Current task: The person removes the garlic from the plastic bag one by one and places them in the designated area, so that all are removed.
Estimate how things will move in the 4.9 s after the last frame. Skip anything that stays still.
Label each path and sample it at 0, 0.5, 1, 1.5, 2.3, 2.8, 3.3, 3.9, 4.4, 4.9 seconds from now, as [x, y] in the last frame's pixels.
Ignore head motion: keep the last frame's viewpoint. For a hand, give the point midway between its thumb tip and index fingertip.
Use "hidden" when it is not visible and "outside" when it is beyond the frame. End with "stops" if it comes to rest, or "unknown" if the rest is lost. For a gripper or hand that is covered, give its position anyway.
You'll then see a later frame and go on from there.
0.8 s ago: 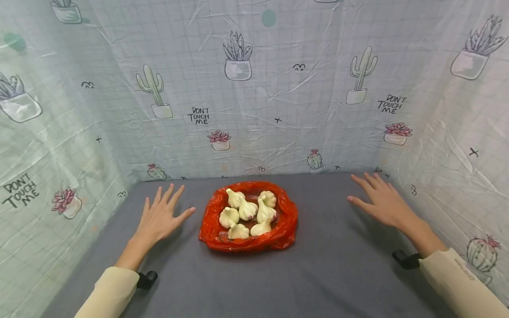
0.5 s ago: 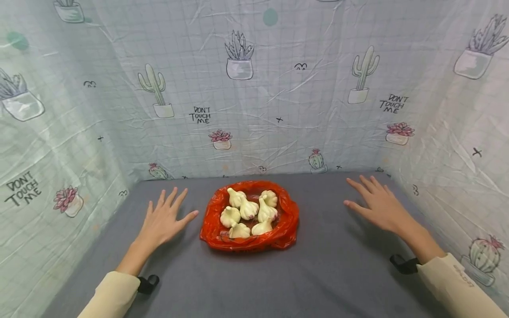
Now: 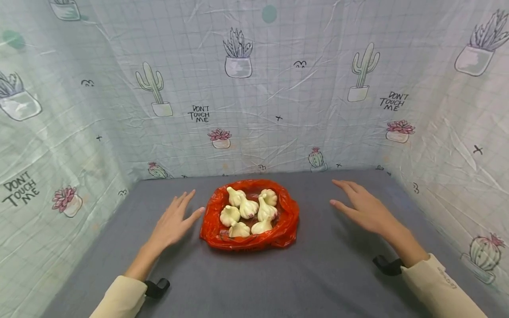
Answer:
white garlic bulb with long stem: [266, 211] [266, 211] [266, 211] [266, 211] [266, 211] [266, 213] [267, 213] [268, 208] [274, 197] [287, 186]
left hand: [196, 200] [204, 197] [211, 198] [216, 202] [215, 209] stops
right hand: [331, 192] [306, 191] [284, 192] [267, 195] [257, 203] [259, 206] [260, 205] [261, 199] [269, 187] [284, 176]

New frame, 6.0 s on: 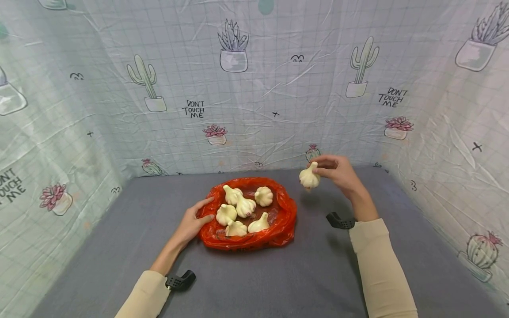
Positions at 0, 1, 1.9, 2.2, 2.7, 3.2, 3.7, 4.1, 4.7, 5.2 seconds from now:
white garlic bulb with long stem: [309, 177] [311, 182] stops
right hand: [310, 167] [312, 173] [310, 174] [309, 175] [309, 176] [309, 176] [307, 177] stops

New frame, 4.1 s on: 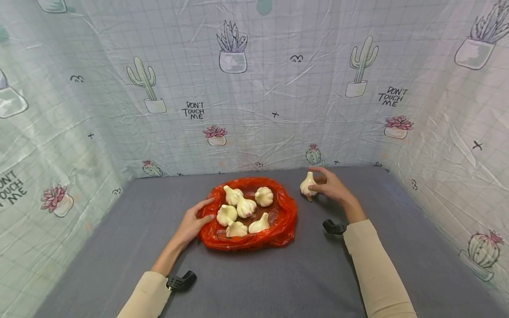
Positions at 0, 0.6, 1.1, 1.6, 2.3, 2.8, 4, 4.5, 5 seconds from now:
right hand: [307, 178] [309, 178] [309, 181] [311, 177] [305, 166] [291, 167] [256, 184] [254, 193] [254, 198]

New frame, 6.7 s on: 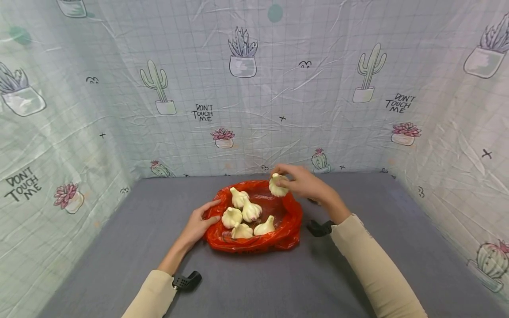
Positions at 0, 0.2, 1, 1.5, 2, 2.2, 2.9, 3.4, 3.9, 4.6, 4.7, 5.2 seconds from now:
round white garlic bulb: [278, 185] [283, 182] [309, 177] [319, 175] [331, 172] [333, 172] [338, 171] [341, 172] [340, 173] [343, 176] [343, 177] [343, 181]
right hand: [271, 181] [276, 178] [306, 171] [319, 168] [331, 165] [333, 165] [339, 164] [341, 164] [340, 166] [342, 169] [343, 170] [343, 174]

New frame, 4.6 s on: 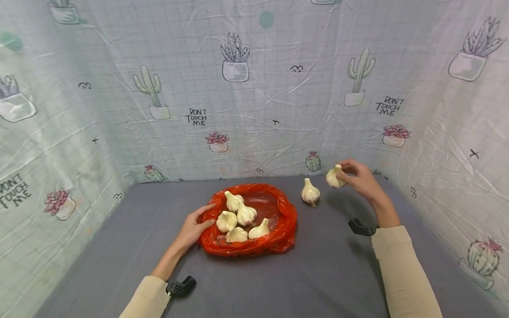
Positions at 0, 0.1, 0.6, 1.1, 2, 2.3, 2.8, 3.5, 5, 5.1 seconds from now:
round white garlic bulb: [336, 178] [336, 178] [336, 182] [336, 185] [336, 189] [335, 190] stops
right hand: [335, 170] [336, 171] [336, 175] [336, 178] [335, 182] [335, 183] [335, 183] [337, 183] [334, 186] [334, 187]

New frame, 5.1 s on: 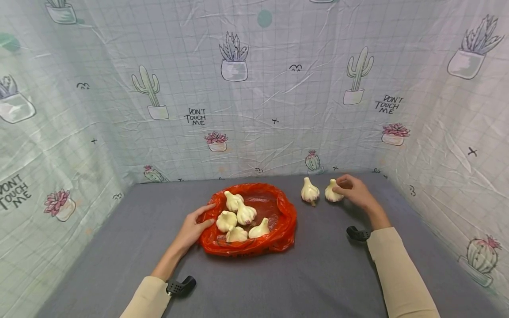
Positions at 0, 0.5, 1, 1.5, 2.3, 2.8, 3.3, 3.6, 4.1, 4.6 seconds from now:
right hand: [333, 186] [334, 189] [337, 189] [335, 179] [319, 171] [306, 173] [293, 180] [285, 185] [271, 196] [263, 206]

